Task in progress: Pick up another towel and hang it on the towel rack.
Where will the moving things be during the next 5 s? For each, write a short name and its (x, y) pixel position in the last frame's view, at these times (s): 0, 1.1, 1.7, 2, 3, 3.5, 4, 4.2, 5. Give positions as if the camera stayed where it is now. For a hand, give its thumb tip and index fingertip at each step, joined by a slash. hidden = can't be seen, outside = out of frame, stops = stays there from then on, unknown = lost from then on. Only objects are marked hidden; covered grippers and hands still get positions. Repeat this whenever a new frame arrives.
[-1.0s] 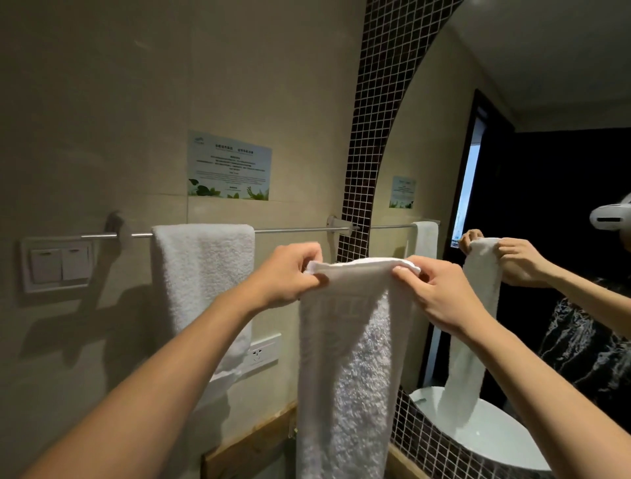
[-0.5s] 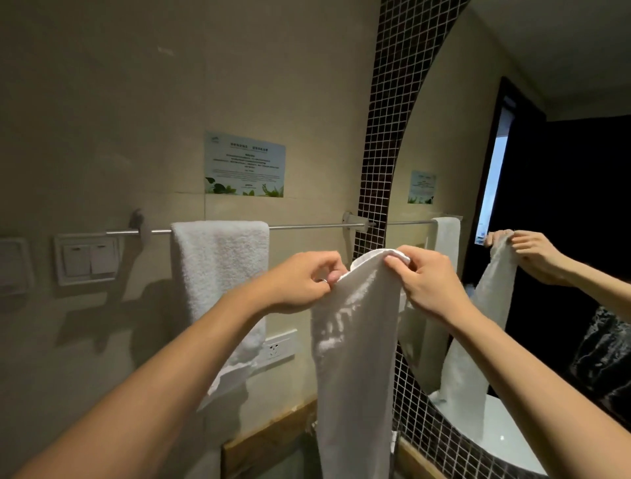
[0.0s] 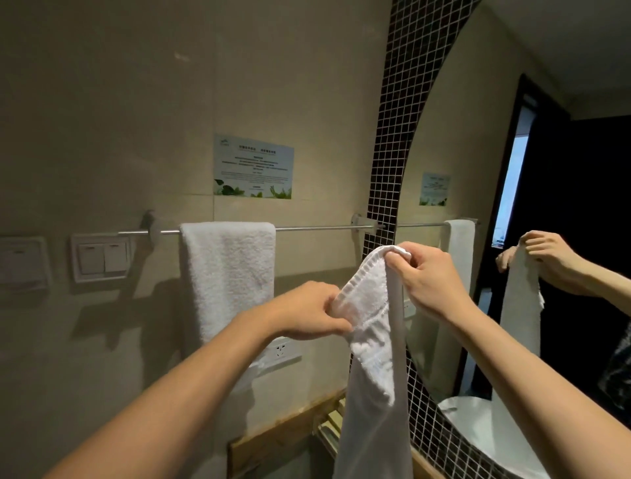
white hand towel: (375, 375) (315, 270) (329, 293) (323, 292) (320, 278) (312, 284) (314, 279) (316, 289) (290, 294)
left hand: (348, 326)/(340, 317) (305, 198)/(299, 198) (315, 227)/(309, 216) (311, 237)/(294, 235) (300, 189)/(295, 187) (304, 229)/(294, 229) (287, 207)/(287, 208) (303, 216)/(284, 224) (273, 224)/(267, 231)
right hand: (389, 250)/(386, 266) (331, 189)/(330, 185) (318, 212)/(329, 199) (322, 213)/(320, 218) (343, 203)/(347, 223) (349, 225)/(347, 235) (333, 209)/(336, 222) (329, 213)/(338, 218) (315, 234)/(321, 254)

